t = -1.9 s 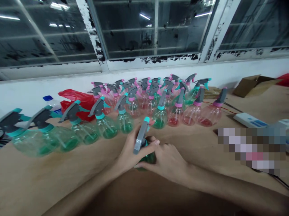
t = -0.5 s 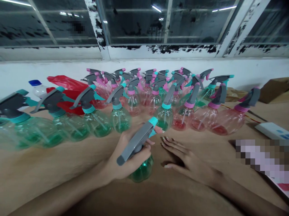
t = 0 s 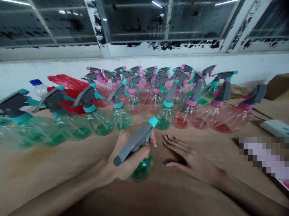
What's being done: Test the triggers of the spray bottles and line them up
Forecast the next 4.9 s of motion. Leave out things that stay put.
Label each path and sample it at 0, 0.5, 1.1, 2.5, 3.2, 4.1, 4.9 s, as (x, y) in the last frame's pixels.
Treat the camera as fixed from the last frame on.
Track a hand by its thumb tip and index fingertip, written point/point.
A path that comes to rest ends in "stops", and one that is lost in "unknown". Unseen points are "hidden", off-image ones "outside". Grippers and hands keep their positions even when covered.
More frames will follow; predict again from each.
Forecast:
left hand: (149, 147)/(156, 146) (151, 141)/(159, 132) (151, 141)/(154, 139) (151, 141)/(159, 133) (150, 142)/(153, 141) (149, 139)/(154, 140) (151, 140)/(153, 142)

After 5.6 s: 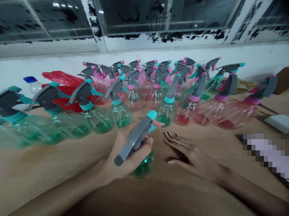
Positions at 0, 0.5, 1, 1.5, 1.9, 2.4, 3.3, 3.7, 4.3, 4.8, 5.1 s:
left hand: (152, 138)/(155, 140) (151, 138)/(156, 138) (151, 138)/(155, 136) (150, 137)/(155, 132) (150, 136)/(158, 124) (150, 136)/(158, 125) (149, 140)/(157, 132) (150, 136)/(157, 130) (149, 137)/(156, 133) (149, 136)/(155, 135) (148, 136)/(154, 138)

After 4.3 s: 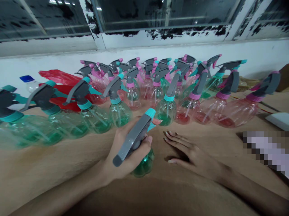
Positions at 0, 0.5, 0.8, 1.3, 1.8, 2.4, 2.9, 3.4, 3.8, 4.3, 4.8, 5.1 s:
green spray bottle with grey and teal trigger: (139, 146) (139, 146) (139, 146) (139, 146) (141, 147) (142, 146) (139, 141) (139, 120) (140, 110) (140, 101) stops
left hand: (149, 136)/(155, 133) (149, 136)/(155, 135) (148, 136)/(154, 138) (148, 136)/(154, 136) (152, 136)/(159, 125) (149, 140)/(155, 136) (153, 137)/(161, 120) (137, 119)/(138, 110) (141, 110)/(138, 109) (142, 100)/(137, 101) (136, 107)/(132, 93) (128, 129)/(125, 112)
right hand: (172, 161)/(165, 138) (172, 161)/(165, 138) (172, 161)/(165, 139) (172, 161)/(165, 139) (172, 161)/(165, 138) (136, 185)/(146, 143) (135, 171)/(140, 135) (134, 142)/(144, 120) (135, 130)/(146, 114) (156, 123)/(161, 116) (162, 112)/(174, 101) (159, 111)/(171, 102)

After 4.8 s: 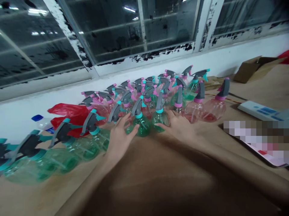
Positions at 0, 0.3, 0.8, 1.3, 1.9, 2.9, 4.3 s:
green spray bottle with grey and teal trigger: (159, 112) (159, 113) (169, 138) (159, 152) (158, 148) (150, 140) (151, 138)
left hand: (137, 125)/(131, 114) (135, 143)/(130, 130) (182, 139)/(170, 119) (164, 142)/(167, 131) (163, 143)/(169, 129) (156, 135)/(158, 133) (156, 132)/(156, 133)
right hand: (157, 123)/(165, 111) (155, 122)/(163, 112) (164, 159)/(170, 138) (161, 177)/(159, 145) (178, 160)/(169, 137) (179, 159)/(169, 138) unknown

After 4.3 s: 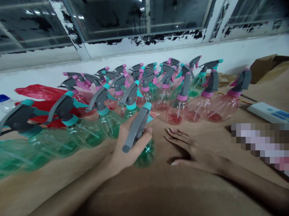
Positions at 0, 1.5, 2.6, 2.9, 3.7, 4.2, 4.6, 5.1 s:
left hand: (150, 129)/(150, 130) (150, 128)/(153, 131) (149, 130)/(152, 131) (150, 130)/(152, 131) (149, 130)/(153, 132) (149, 129)/(153, 132) (149, 129)/(152, 132) (147, 135)/(154, 133)

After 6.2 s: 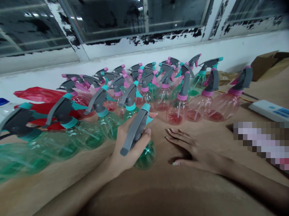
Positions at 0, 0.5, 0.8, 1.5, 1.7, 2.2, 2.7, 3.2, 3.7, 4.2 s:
left hand: (149, 130)/(154, 127) (149, 129)/(150, 132) (148, 129)/(151, 131) (147, 131)/(152, 131) (147, 135)/(153, 134) (149, 131)/(153, 134) (150, 131)/(153, 134) (151, 130)/(153, 135) (151, 130)/(154, 135) (151, 134)/(154, 133)

